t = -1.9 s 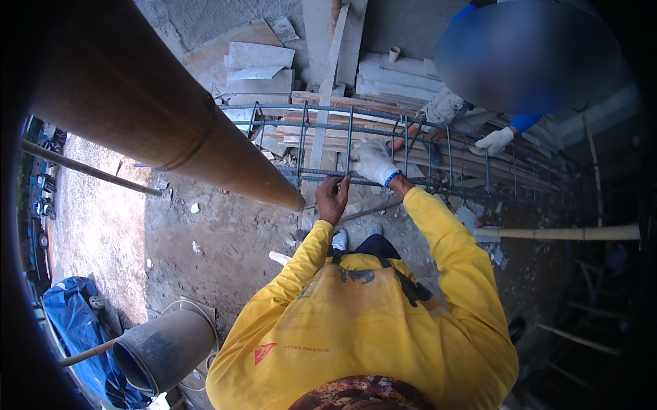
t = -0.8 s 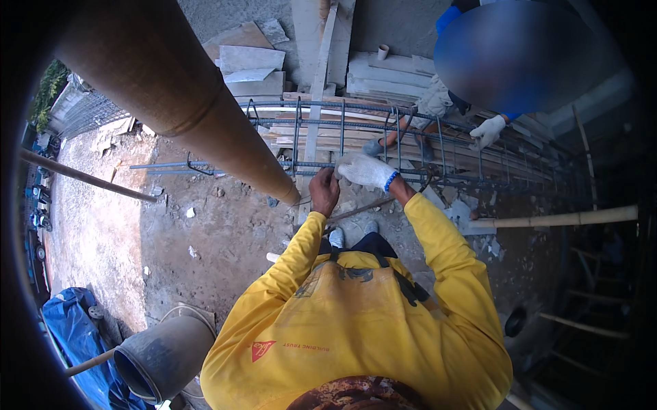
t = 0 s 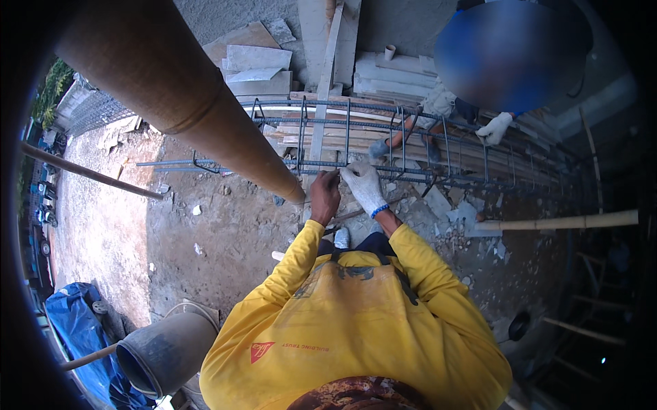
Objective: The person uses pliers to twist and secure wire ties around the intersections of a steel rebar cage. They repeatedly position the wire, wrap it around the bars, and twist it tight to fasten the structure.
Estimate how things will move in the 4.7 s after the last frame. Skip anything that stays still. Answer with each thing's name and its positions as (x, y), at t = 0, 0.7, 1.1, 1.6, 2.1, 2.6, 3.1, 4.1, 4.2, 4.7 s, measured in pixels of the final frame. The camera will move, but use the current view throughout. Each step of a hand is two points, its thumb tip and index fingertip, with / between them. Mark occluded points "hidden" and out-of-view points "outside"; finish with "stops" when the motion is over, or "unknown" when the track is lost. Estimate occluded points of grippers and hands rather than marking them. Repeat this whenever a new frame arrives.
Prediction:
steel pliers: (428, 187) (428, 187) (428, 187) (428, 187) (428, 187) (439, 186) (435, 258) (359, 188) (358, 184) (357, 183)
thin tie wire: (340, 171) (345, 173) (321, 198) (339, 182) (329, 187) (319, 194) (321, 213) (330, 206) stops
left hand: (336, 178)/(335, 169) (362, 169)/(363, 155) (350, 204)/(353, 192) (328, 202)/(331, 195) (314, 200)/(311, 195) (299, 206)/(300, 203) (301, 212)/(300, 212) (320, 224)/(329, 222) stops
right hand: (344, 171)/(344, 175) (338, 188)/(341, 186) (343, 202)/(340, 191) (341, 165)/(344, 162) (420, 188)/(435, 185) (437, 180)/(439, 179) (446, 240)/(432, 241) (370, 206)/(370, 191) (369, 210)/(370, 195) (365, 204)/(373, 196)

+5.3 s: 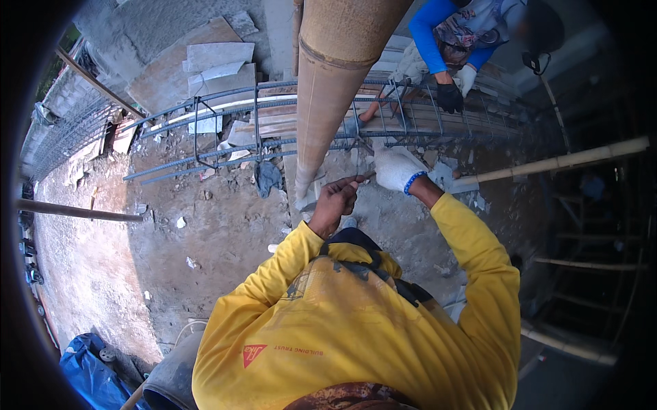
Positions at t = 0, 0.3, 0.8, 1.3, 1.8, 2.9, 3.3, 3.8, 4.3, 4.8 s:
steel pliers: (370, 151) (382, 154) (380, 132) (389, 131) (397, 130) (378, 129) (371, 128) (368, 124) (375, 133) (387, 140)
thin tie wire: (357, 167) (357, 132) hidden hidden hidden hidden hidden hidden hidden hidden
left hand: (355, 182)/(363, 180) (362, 136)/(386, 149) (381, 117)/(389, 117) (377, 102)/(386, 100) (385, 117)/(390, 114) (368, 105)/(378, 105) (360, 143)/(375, 142) (369, 156)/(377, 149) (364, 138)/(381, 135) (368, 139)/(383, 135)
right hand: (379, 169)/(380, 160) (381, 164)/(387, 145) (397, 132)/(395, 127) (398, 79)/(398, 66) (405, 137)/(403, 123) (416, 137)/(413, 124) (409, 119)/(400, 111) (412, 103)/(408, 94) (425, 111)/(409, 101) (423, 152)/(415, 139)

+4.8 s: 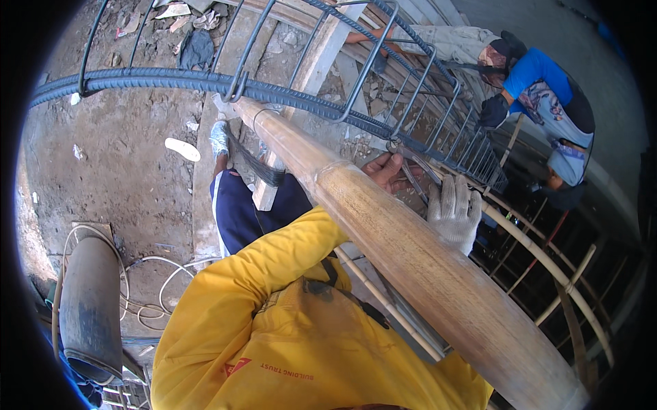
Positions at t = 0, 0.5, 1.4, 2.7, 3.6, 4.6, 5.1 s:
steel pliers: (417, 170) (418, 173) (421, 177) (440, 178) (440, 176) (414, 180) (402, 163)
left hand: (399, 154)/(411, 150) (416, 155)/(428, 160) (429, 153)/(436, 167) (436, 145)/(431, 162) (436, 146)/(439, 156) (430, 156)/(423, 170) (421, 173)/(418, 179)
right hand: (438, 210)/(442, 190) (442, 207)/(449, 175) (425, 210)/(428, 212) (466, 212)/(470, 182) (455, 206)/(463, 190) (411, 225)/(424, 202) (404, 218)/(412, 212)

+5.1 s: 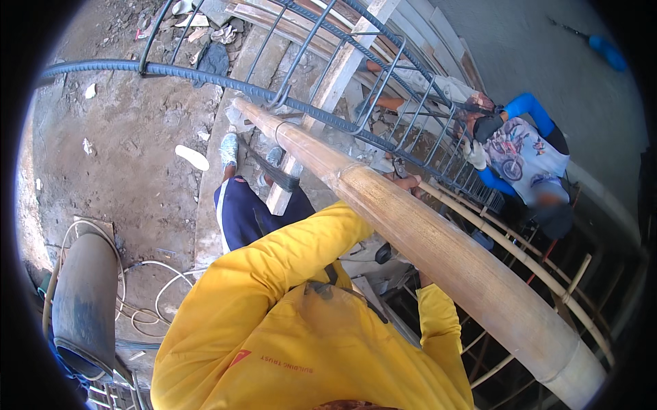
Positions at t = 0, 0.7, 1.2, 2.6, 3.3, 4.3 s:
steel pliers: (403, 174) (388, 242) (367, 273) (417, 138) hidden hidden
thin tie wire: hidden (393, 221) (384, 292) (165, 152) (280, 51) (306, 39)
left hand: (420, 181)/(417, 188) (393, 224)/(394, 223) (378, 298)/(381, 295) (170, 161)/(181, 159) (285, 24)/(289, 22) outside
right hand: (405, 222)/(412, 219) (372, 264)/(373, 244) (355, 293)/(360, 281) (416, 142)/(412, 141) (387, 120)/(402, 112) (404, 95)/(403, 97)

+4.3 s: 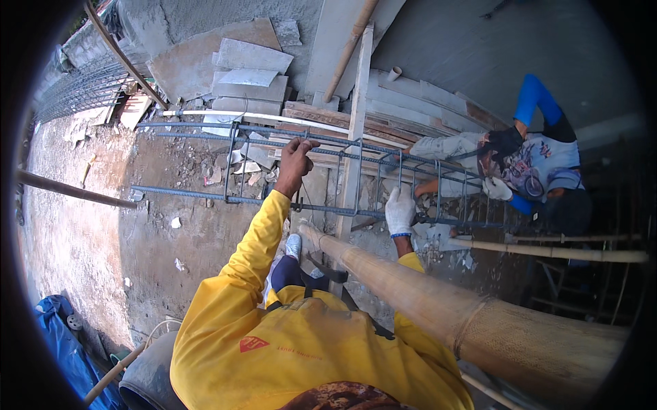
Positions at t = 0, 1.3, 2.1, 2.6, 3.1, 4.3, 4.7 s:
thin tie wire: (304, 187) (313, 191) (351, 185) (351, 180) hidden (300, 284) (295, 284)
left hand: (308, 141)/(315, 145) (313, 176)/(314, 177) (359, 178)/(348, 174) (353, 173)/(346, 176) (296, 187)/(301, 174) (294, 284)/(295, 280) (290, 278)/(291, 277)
right hand: (395, 188)/(398, 189) (366, 202)/(367, 195) (352, 201)/(353, 194) (353, 197)/(356, 193) (358, 185)/(352, 174) (356, 196)/(358, 181) (350, 195)/(357, 182)

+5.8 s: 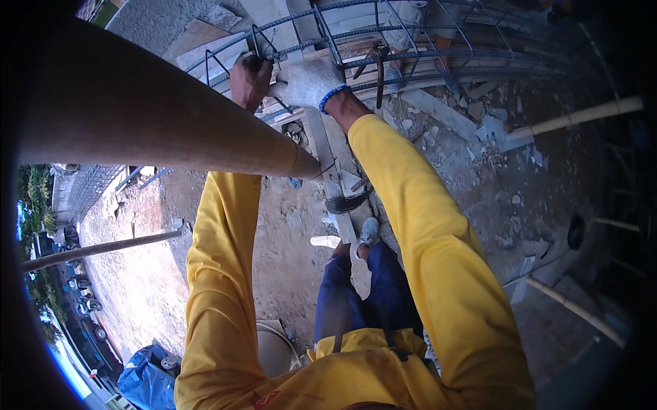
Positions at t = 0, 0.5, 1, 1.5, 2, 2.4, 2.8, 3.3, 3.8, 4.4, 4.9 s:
thin tie wire: (273, 85) (258, 114) (241, 150) (259, 142) (270, 115) (276, 97) (274, 94) (275, 96) (283, 96) (291, 95) (292, 96)
left hand: (269, 61)/(261, 70) (268, 58)/(260, 64) (246, 159)/(245, 144) (264, 153)/(267, 146) (269, 121)/(270, 112) (272, 99)/(277, 100) (277, 104)/(283, 100) (281, 104)/(286, 100) (273, 87)/(287, 99) (282, 94)/(283, 100) (285, 95)/(282, 106)
right hand: (271, 89)/(286, 84) (273, 89)/(285, 87) (291, 90)/(299, 84) (296, 94)/(302, 86) (287, 79)/(293, 69) (261, 73)/(262, 62) (251, 55)/(260, 56) (266, 92)/(266, 85) (300, 108)/(299, 102) (303, 99)/(311, 83) (300, 93)/(297, 88)

